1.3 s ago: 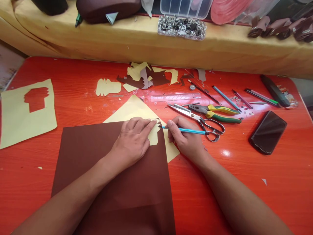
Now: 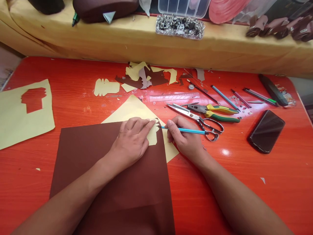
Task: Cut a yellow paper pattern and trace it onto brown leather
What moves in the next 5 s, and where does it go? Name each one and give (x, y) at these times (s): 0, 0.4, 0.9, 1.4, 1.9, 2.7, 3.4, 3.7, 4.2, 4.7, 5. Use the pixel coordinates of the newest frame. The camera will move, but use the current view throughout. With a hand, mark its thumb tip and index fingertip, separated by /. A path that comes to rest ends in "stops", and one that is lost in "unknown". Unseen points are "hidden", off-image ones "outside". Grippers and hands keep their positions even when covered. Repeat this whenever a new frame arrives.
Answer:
right hand: (167, 120)/(169, 132) (167, 120)/(169, 132) (167, 120)/(170, 132) (168, 120)/(170, 133) (168, 121)/(170, 132) (169, 120)/(170, 132) (168, 121)/(171, 134) (169, 122)/(171, 136) stops

